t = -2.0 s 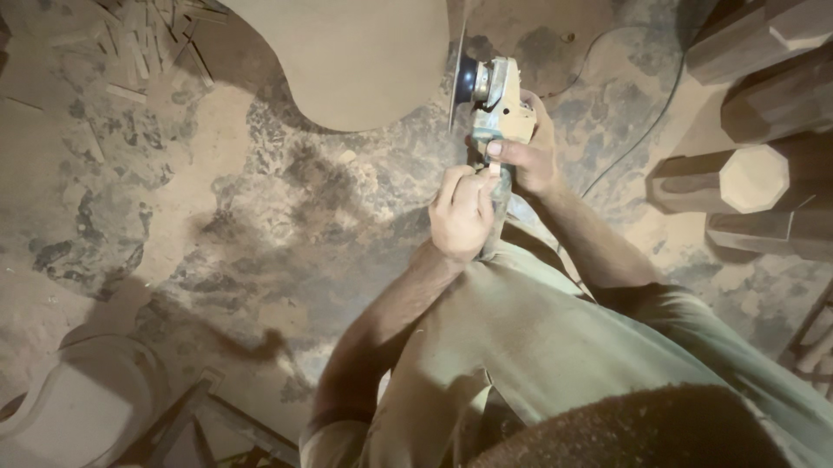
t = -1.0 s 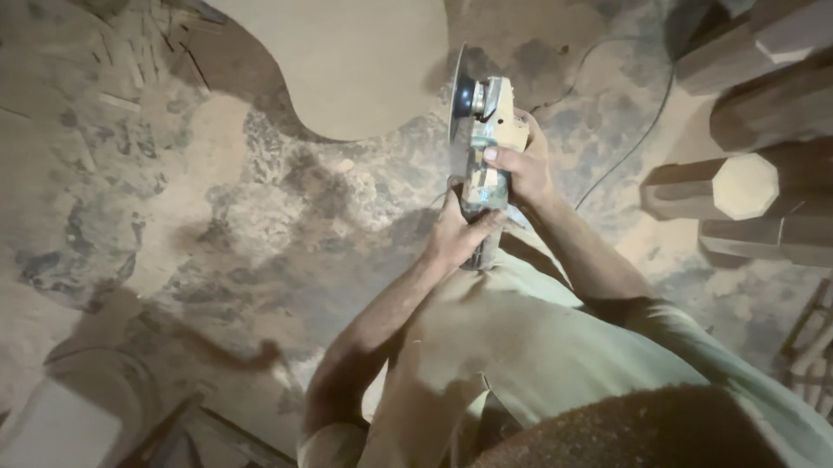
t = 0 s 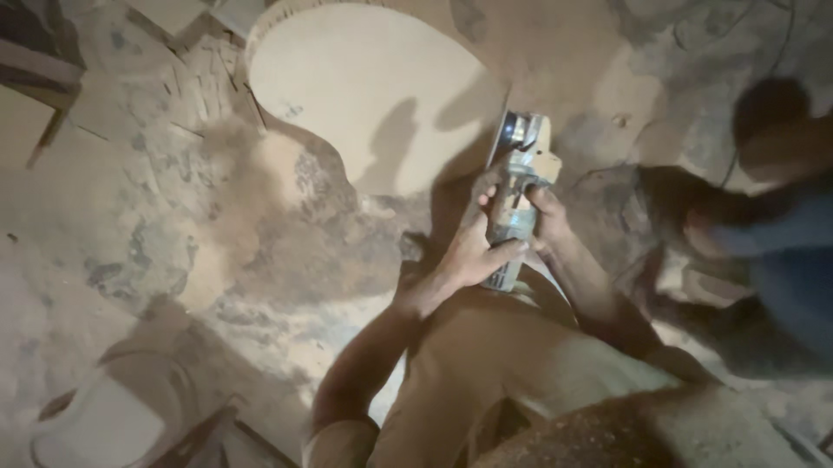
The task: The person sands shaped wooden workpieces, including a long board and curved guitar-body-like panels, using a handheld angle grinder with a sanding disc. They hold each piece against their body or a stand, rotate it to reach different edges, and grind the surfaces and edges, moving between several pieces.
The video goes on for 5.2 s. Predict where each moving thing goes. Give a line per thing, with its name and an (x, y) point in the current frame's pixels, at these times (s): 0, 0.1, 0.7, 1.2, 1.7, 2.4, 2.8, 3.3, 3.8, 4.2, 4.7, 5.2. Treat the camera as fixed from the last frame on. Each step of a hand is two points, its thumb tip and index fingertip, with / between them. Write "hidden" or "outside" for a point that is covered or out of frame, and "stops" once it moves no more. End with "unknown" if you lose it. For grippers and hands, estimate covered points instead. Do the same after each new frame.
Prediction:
corded angle grinder with sanding disc: (519, 185) (525, 179) (563, 156) (624, 46) outside outside outside outside outside outside outside outside
curved guitar-body-like wooden panel: (377, 94) (377, 94) (432, 115) (445, 84) (468, 69) (475, 31) (475, 37) (477, 38) (478, 50) (474, 52) (477, 46) (484, 50)
left hand: (522, 245)/(500, 196) (492, 231)/(485, 220) (303, 30)/(306, 46) (335, 10)/(327, 9) (356, 44)/(324, 36) (295, 40)/(316, 36) (304, 42)/(325, 48) (307, 46)/(331, 54) (307, 55)/(331, 55) (299, 58)/(321, 52) (301, 51)/(324, 47) (307, 56)/(324, 51)
right hand: (539, 193)/(502, 194) (546, 179)/(507, 171) (581, 149)/(556, 137) (674, 27)/(617, 46) outside outside outside outside outside outside outside outside

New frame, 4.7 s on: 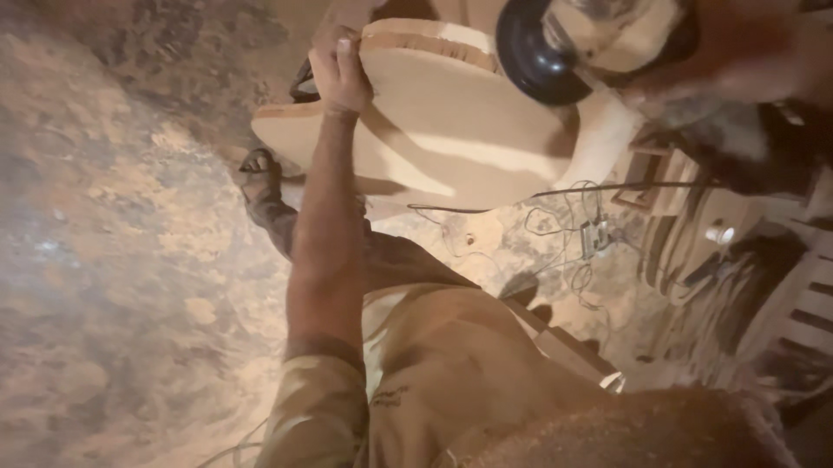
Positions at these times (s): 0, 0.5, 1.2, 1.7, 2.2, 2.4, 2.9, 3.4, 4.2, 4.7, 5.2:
corded angle grinder with sanding disc: (651, 68) (620, 51) (647, 83) (576, 41) (588, 47) (587, 33) (640, 318) (344, 457) (219, 369) (306, 260) (339, 232)
curved guitar-body-like wooden panel: (436, 124) (436, 127) (434, 130) (424, 135) (414, 127) (417, 135) (448, 140) (442, 181) (419, 258) (445, 221) (432, 232)
left hand: (348, 26)/(364, 36) (346, 35)/(357, 36) (348, 33)/(361, 44) (370, 71)/(383, 70) (355, 68)/(375, 73) (357, 73)/(383, 75) (404, 92)/(405, 48) (424, 152)/(470, 116) (469, 246)/(480, 242) (503, 209)/(503, 206) (490, 220)/(489, 212)
right hand: (632, 97)/(637, 14) (601, 71)/(599, 49) (619, 108)/(609, 79) (575, 91)/(577, 58) (605, 99)/(595, 62) (587, 90)/(575, 51) (648, 313)/(651, 292) outside/(340, 451) (221, 381)/(226, 366) (310, 261)/(318, 262) (344, 230)/(348, 239)

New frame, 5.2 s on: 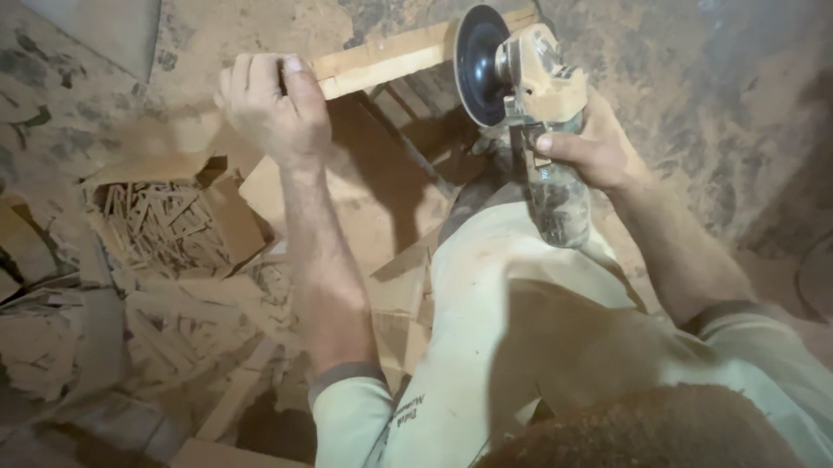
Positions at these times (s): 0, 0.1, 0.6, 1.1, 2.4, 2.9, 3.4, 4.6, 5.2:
corded angle grinder with sanding disc: (544, 127) (559, 120) (577, 132) (564, 135) (578, 136) (581, 146) (598, 142) (576, 154) (574, 154)
curved guitar-body-like wooden panel: (397, 57) (403, 58) (421, 64) (433, 69) (450, 72) (448, 85) (452, 83) (466, 80) (476, 79)
left hand: (293, 65)/(293, 74) (308, 65)/(304, 72) (310, 76)/(309, 82) (326, 83)/(323, 85) (348, 82)/(345, 84) (377, 91)/(371, 86) (370, 89)/(365, 87) (369, 96)/(362, 99) (371, 100)/(360, 95)
right hand: (541, 144)/(530, 90) (556, 136)/(542, 87) (574, 137)/(563, 104) (557, 142)/(547, 98) (575, 138)/(569, 95) (566, 180)/(590, 106) (580, 169)/(592, 115) (575, 153)/(565, 124) (570, 151)/(558, 116)

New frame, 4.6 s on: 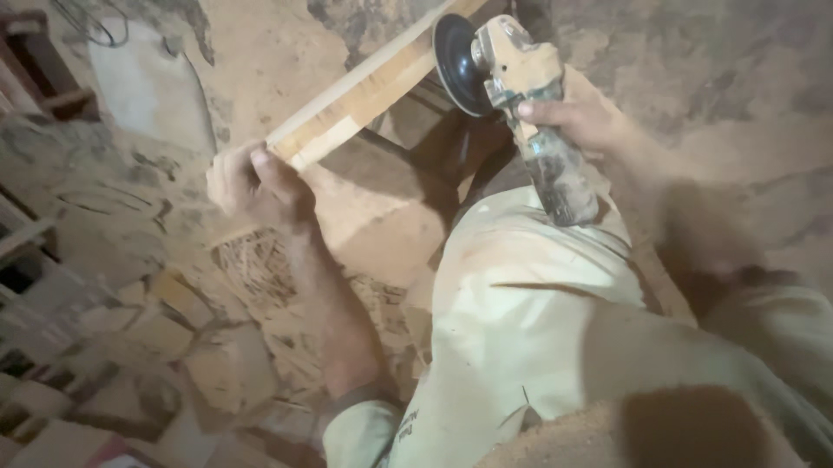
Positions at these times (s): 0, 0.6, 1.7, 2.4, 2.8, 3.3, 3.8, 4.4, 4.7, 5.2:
corded angle grinder with sanding disc: (528, 110) (529, 110) (515, 112) (528, 106) (542, 101) (506, 131) (517, 127) (534, 100) (523, 114) (523, 121)
curved guitar-body-like wooden panel: (358, 91) (376, 83) (356, 99) (356, 93) (362, 90) (339, 110) (344, 113) (359, 94) (347, 108) (349, 110)
left hand: (259, 151)/(266, 151) (261, 154)/(266, 147) (261, 153)/(263, 145) (266, 156)/(269, 155) (267, 152)/(270, 149) (286, 145)/(283, 147) (285, 148)/(280, 148) (267, 147)/(275, 151) (288, 147)/(284, 144) (296, 140)/(289, 138)
right hand: (521, 112)/(509, 81) (517, 111)/(501, 74) (511, 141)/(506, 80) (512, 136)/(534, 57) (538, 101)/(526, 62) (509, 184)/(505, 118) (506, 168)/(505, 96) (529, 103)/(517, 67) (522, 144)/(506, 81) (509, 167)/(534, 70)

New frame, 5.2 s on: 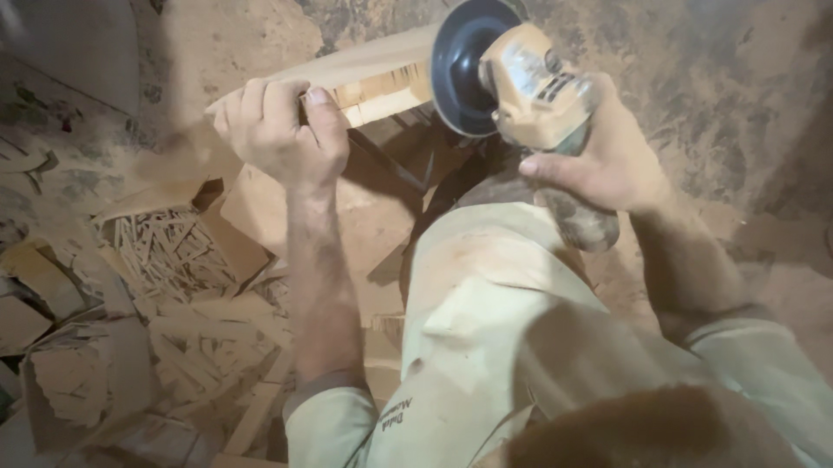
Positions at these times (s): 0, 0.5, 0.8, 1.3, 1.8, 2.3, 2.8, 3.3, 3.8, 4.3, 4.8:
corded angle grinder with sanding disc: (547, 127) (557, 121) (550, 126) (545, 138) (551, 126) (579, 106) (649, 120) (620, 76) (640, 34) (635, 66) (618, 40)
curved guitar-body-like wooden panel: (384, 75) (396, 70) (413, 56) (428, 58) (420, 59) (429, 43) (394, 30) (389, 18) (393, 10) (407, 3) (385, 10)
left hand: (320, 91)/(309, 89) (302, 98)/(301, 99) (300, 93)/(296, 93) (312, 89)/(303, 96) (304, 90)/(300, 90) (328, 39)/(321, 54) (332, 1)/(308, 7) outside outside outside outside
right hand: (527, 168)/(564, 84) (553, 141)/(552, 85) (549, 121)/(542, 87) (547, 140)/(524, 116) (546, 128)/(529, 97) (579, 109)/(564, 71) (664, 117)/(636, 95) (603, 100)/(617, 8) (603, 69)/outside (624, 61)/outside (589, 79)/outside

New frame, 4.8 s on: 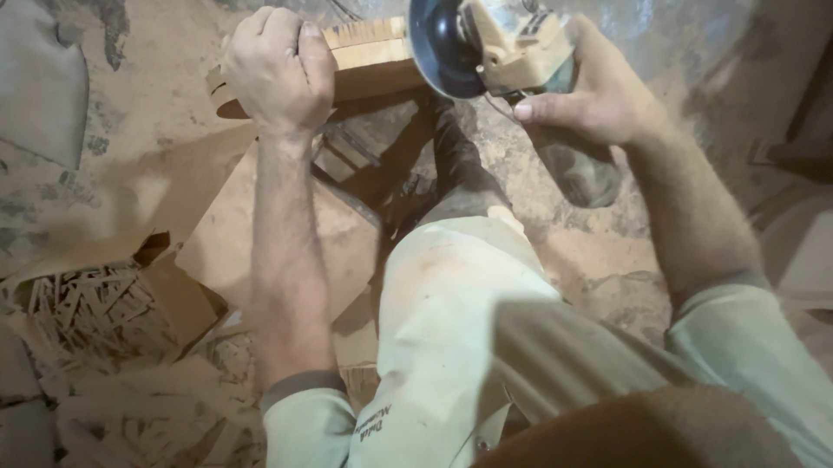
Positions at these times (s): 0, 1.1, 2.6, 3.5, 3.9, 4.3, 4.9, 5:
corded angle grinder with sanding disc: (536, 88) (539, 110) (549, 116) (551, 95) (562, 101) (557, 108) (527, 144) (522, 151)
curved guitar-body-like wooden panel: (358, 62) (393, 54) (401, 58) (373, 62) (386, 62) (396, 61) (394, 82) (393, 85)
left hand: (311, 31)/(301, 44) (295, 39)/(292, 46) (287, 48)/(286, 55) (293, 46)/(291, 55) (291, 48)/(289, 55) (286, 53)/(284, 59) (252, 69)/(253, 69) (251, 78)/(255, 74)
right hand: (520, 115)/(520, 36) (539, 112)/(530, 73) (535, 117)/(533, 82) (521, 122)/(538, 80) (538, 118)/(540, 101) (540, 120)/(543, 96) (530, 144)/(514, 132) (526, 149)/(509, 139)

